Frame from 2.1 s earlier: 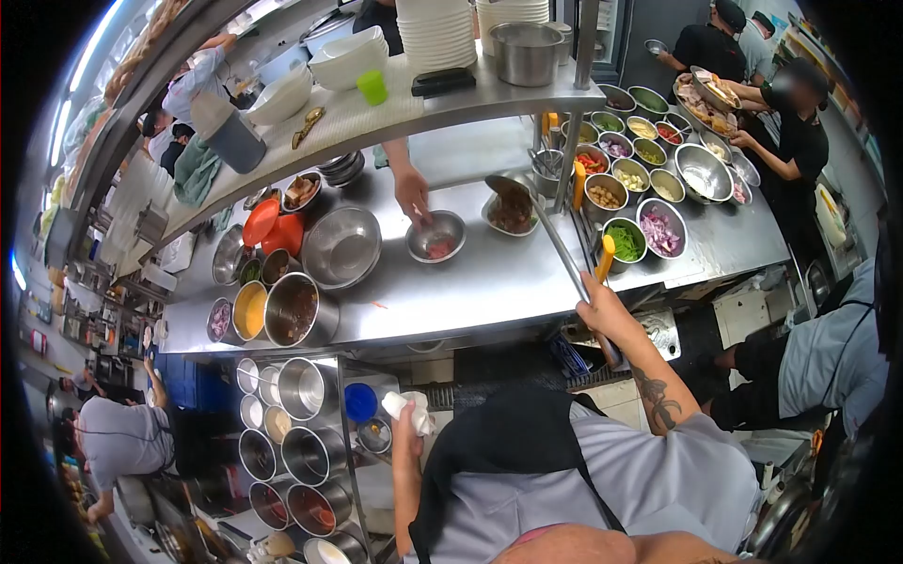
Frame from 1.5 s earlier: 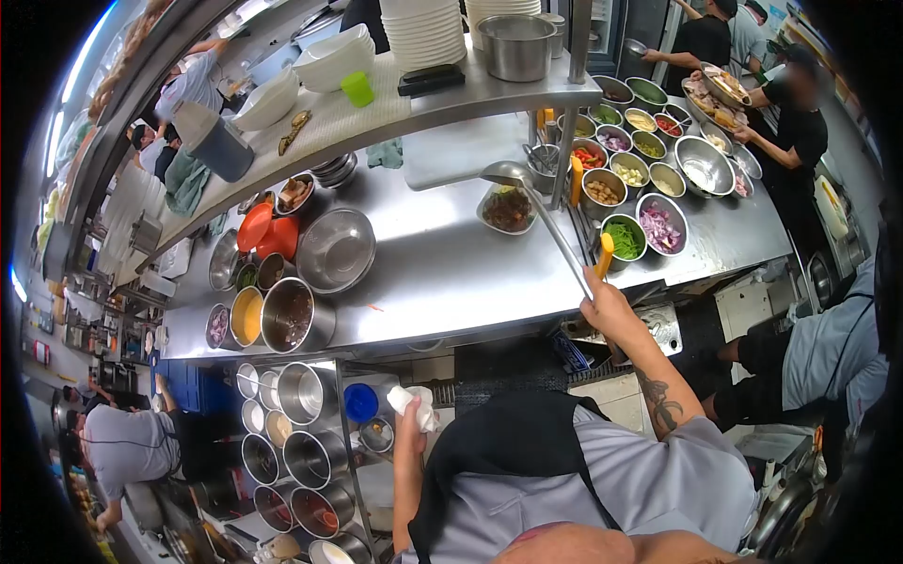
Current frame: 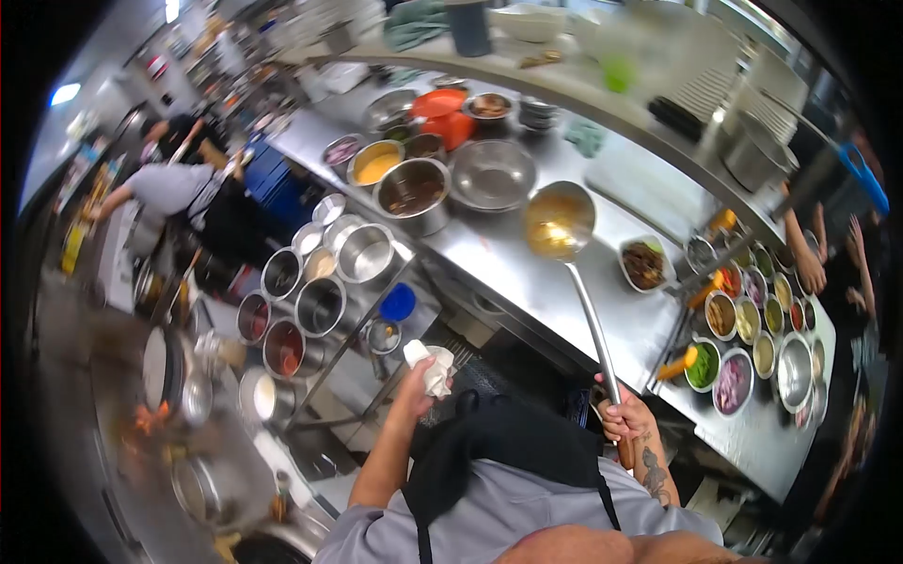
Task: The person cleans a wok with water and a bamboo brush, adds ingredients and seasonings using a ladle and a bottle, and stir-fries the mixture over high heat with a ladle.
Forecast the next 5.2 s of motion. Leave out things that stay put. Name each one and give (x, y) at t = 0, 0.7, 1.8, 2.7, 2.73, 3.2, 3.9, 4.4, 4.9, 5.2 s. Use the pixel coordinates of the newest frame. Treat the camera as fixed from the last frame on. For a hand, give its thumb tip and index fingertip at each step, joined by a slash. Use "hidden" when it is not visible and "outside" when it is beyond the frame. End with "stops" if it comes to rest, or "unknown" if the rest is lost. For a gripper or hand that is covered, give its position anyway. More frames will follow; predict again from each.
long-handled steel ladle: (580, 286) (188, 519) (217, 545) (185, 483) (184, 485) (187, 530) (197, 557) (194, 498) (194, 506) (191, 515)
white cloth: (430, 365) outside outside stops
left hand: (429, 356)/(443, 357) (338, 561)/(342, 552) outside outside outside outside outside outside outside (293, 563)/outside
right hand: (613, 410)/(600, 379) (259, 518)/(246, 511) (223, 539)/(224, 538) (198, 482)/(201, 480) (194, 484)/(196, 482) (182, 505)/(191, 516) (215, 521)/(212, 522) (221, 472)/(216, 471) (218, 486)/(220, 486) (211, 497)/(213, 497)

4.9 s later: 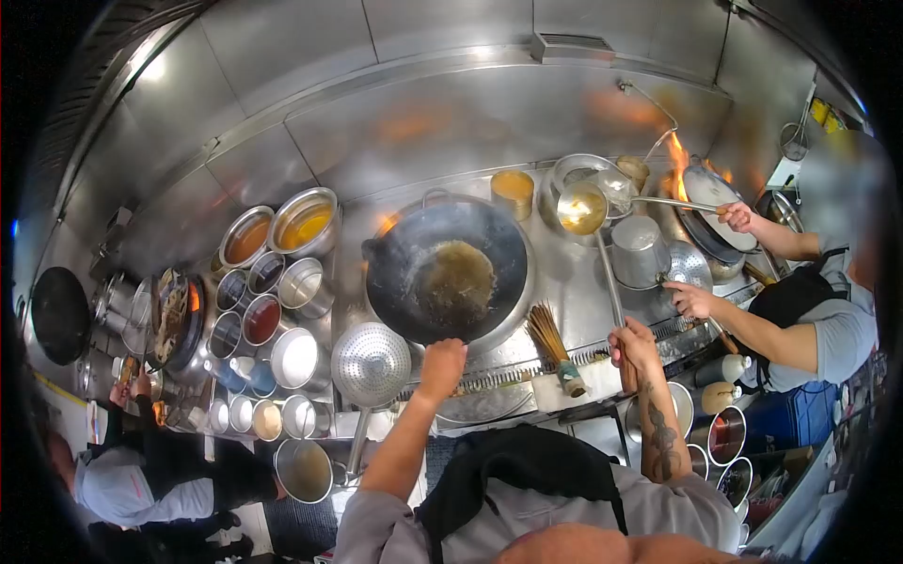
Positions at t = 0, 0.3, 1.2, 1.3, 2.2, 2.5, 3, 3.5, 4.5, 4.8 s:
long-handled steel ladle: (604, 257) (596, 249) (618, 204) (610, 203) (504, 250) (505, 259) (440, 306) (398, 321) (396, 332) (397, 337)
bamboo wok brush: (555, 350) (555, 350) (555, 350) (555, 350) (555, 350) (555, 350) (555, 350) (567, 332) (449, 282) (447, 295)
left hand: (468, 350)/(460, 353) (473, 345)/(467, 349) (474, 347)/(466, 347) (472, 337)/(465, 335) (462, 276)/(465, 276) (452, 273)/(454, 272) (444, 302)/(443, 308) (357, 364)/(361, 366) (362, 376)/(365, 363) (364, 377)/(370, 365)
right hand: (617, 333)/(615, 334) (611, 319)/(608, 318) (626, 211)/(629, 215) (632, 214)/(629, 217) (576, 340)/(564, 321) (555, 337)/(545, 322) (479, 349)/(476, 343) (565, 349)/(571, 353) (475, 287)/(478, 276) (470, 296)/(478, 287)

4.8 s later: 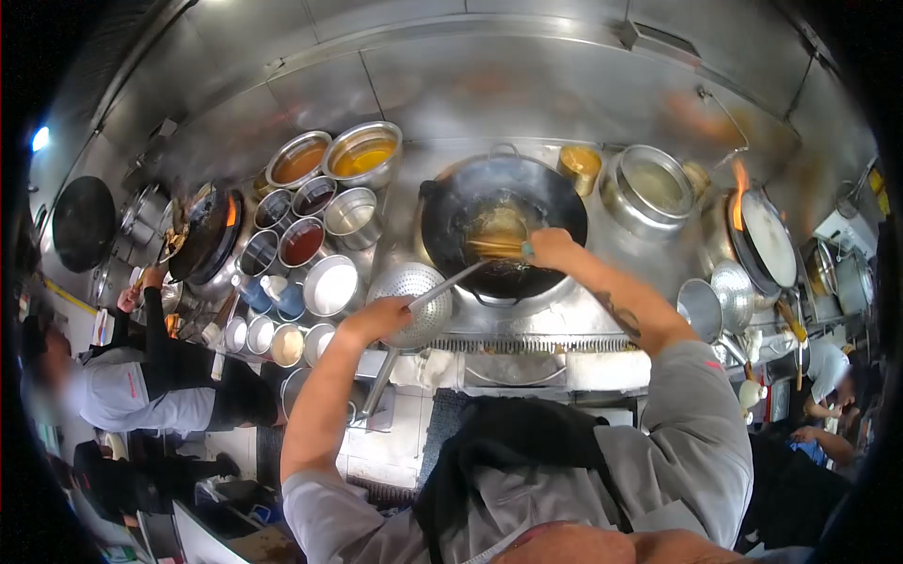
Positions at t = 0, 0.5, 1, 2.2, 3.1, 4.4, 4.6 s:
long-handled steel ladle: (451, 281) (462, 279) (464, 280) (464, 276) (451, 263) (456, 261) (470, 267)
bamboo wok brush: (505, 250) (508, 251) (510, 248) (518, 248) (518, 260) (534, 237) (528, 203)
left hand: (409, 315)/(416, 304) (421, 319)/(421, 308) (419, 321)/(419, 312) (403, 328)/(416, 303) (393, 305)/(411, 281) (395, 275)/(387, 272) (390, 320)/(382, 332)
right hand: (529, 256)/(538, 249) (535, 261)/(540, 255) (539, 260)/(545, 257) (533, 256)/(547, 266) (531, 263)/(542, 258) (556, 252)/(559, 251) (551, 222)/(553, 222)

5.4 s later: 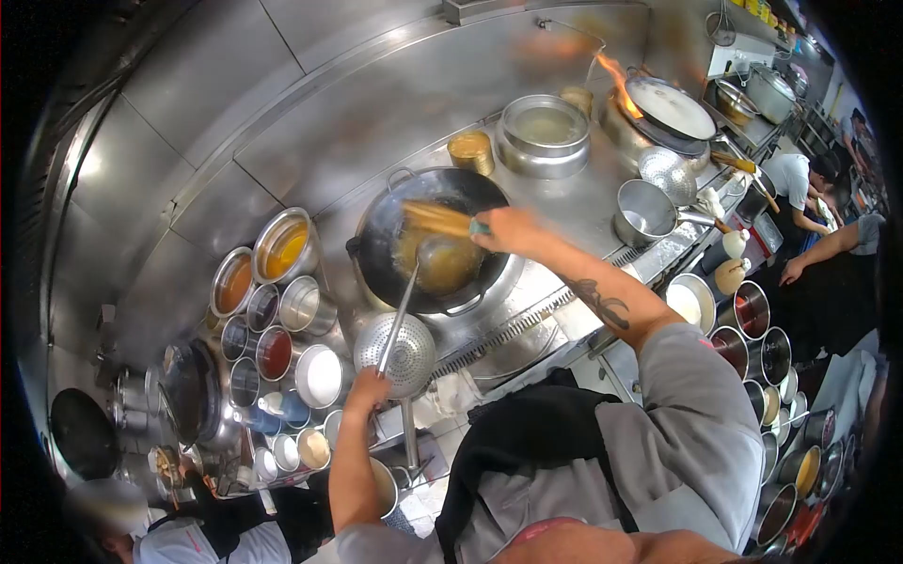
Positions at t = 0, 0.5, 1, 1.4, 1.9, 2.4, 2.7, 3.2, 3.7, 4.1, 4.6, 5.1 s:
long-handled steel ladle: (408, 293) (407, 299) (400, 288) (407, 299) (412, 287) (420, 275) (454, 212) (573, 248) (591, 270) stops
bamboo wok brush: (451, 221) (472, 228) (478, 226) (468, 231) (470, 233) (484, 224) (557, 174) (632, 202) (581, 203) (471, 267) (391, 269) (426, 287)
left hand: (390, 380)/(385, 383) (386, 389)/(379, 391) (382, 377)/(376, 380) (391, 394)/(385, 396) (388, 385)/(378, 383) (435, 379)/(428, 384) (478, 325)/(470, 322) (593, 307)/(587, 301) (506, 293)/(494, 285) (479, 303)/(478, 305) (476, 302)/(475, 306) (480, 327)/(461, 308)
right hand: (479, 237)/(487, 229) (489, 237)/(498, 230) (491, 236)/(498, 231) (483, 228)/(490, 224) (487, 234)/(495, 233) (501, 224)/(510, 222) (579, 191)/(581, 190) (653, 229)/(652, 229) (615, 238)/(616, 217) (505, 257)/(497, 245) (407, 276)/(399, 261) (440, 276)/(435, 264)

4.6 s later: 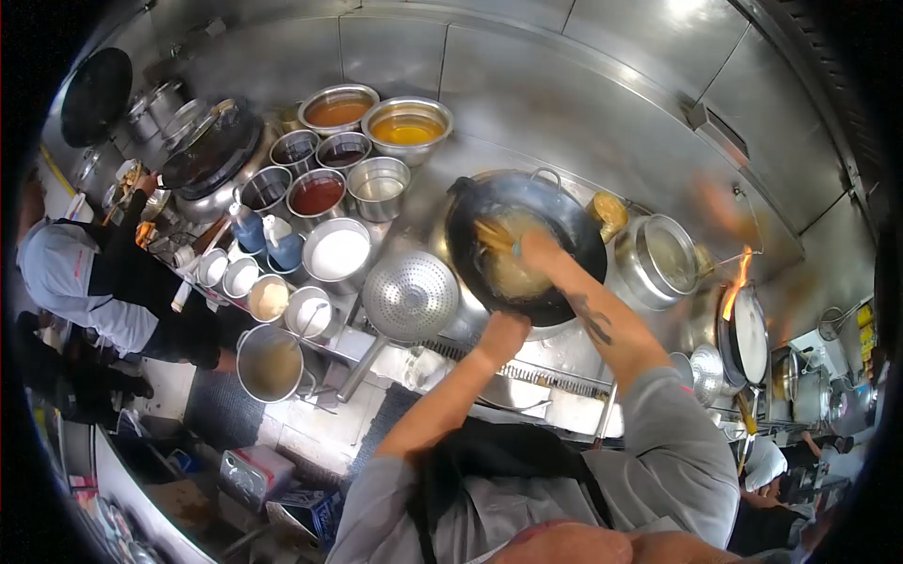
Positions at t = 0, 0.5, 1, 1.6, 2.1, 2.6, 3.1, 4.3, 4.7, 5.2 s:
white cloth: (419, 368) (419, 368) (428, 370) (421, 369) (421, 369) (421, 369) (421, 369) (425, 365) (425, 356) (491, 317)
bamboo wok brush: (502, 241) (505, 279) (536, 255) (508, 272) (546, 260) (531, 220) (576, 265) (571, 291) (603, 304) (595, 396)
left hand: (525, 329)/(521, 331) (513, 351)/(515, 324) (416, 388)/(412, 377) (361, 472)/(351, 475) (358, 462)/(350, 464) (354, 465)/(349, 466) (365, 469)/(360, 468) (423, 376)/(418, 346) (429, 368)/(433, 350) (521, 325)/(517, 313)
right hand: (510, 259)/(512, 241) (524, 284)/(529, 272) (551, 268)/(555, 263) (526, 282)/(533, 274) (560, 270)/(557, 265) (531, 240)/(539, 238) (590, 291)/(576, 277) (585, 322)/(590, 316) (613, 327)/(621, 320) (592, 401)/(578, 406)

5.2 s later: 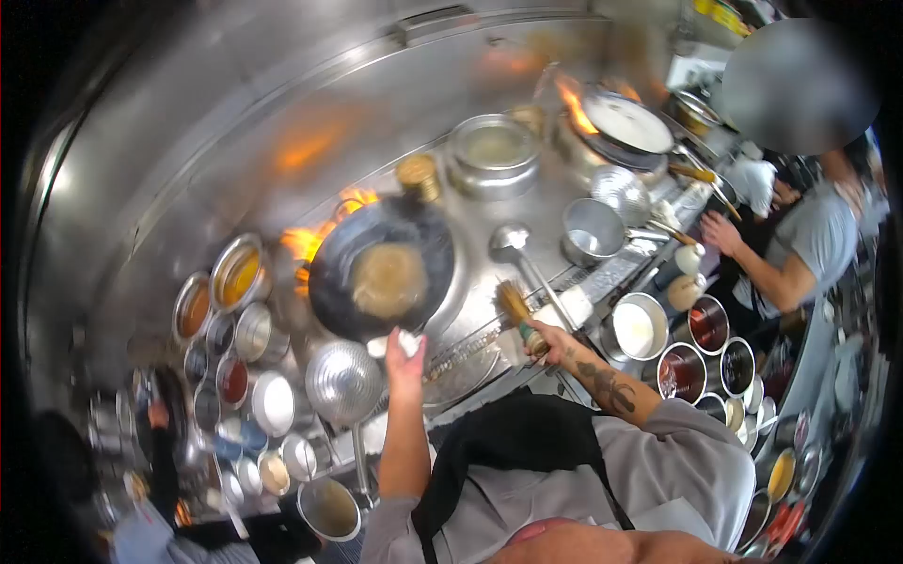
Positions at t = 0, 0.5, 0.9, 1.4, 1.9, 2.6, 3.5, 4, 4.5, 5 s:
white cloth: (395, 344) (375, 364) (369, 350) (378, 286) (331, 322) (358, 376) (390, 355) (462, 529) (575, 545) (536, 553)
bamboo wok brush: (521, 317) (538, 265) (455, 289) (402, 212) (494, 256) (505, 254) (422, 193) stops
black two-handled wok: (382, 271) (382, 275) (385, 274) (417, 242) (393, 267) (384, 285) (377, 274) stops
left hand: (408, 334)/(401, 327) (388, 356)/(387, 354) (388, 342)/(383, 338) (414, 293)/(376, 274) (356, 322)/(330, 315) (365, 366)/(363, 365) (391, 353)/(399, 351) (464, 529)/(460, 536) (573, 544)/(579, 542) (533, 550)/(539, 549)
right hand: (528, 320)/(524, 332) (555, 290)/(546, 290) (490, 316)/(480, 306) (419, 225)/(414, 230) (518, 283)/(509, 260) (520, 281)/(519, 267) (537, 375)/(536, 371) (446, 349)/(443, 344) (438, 350)/(435, 345) (454, 342)/(452, 338)

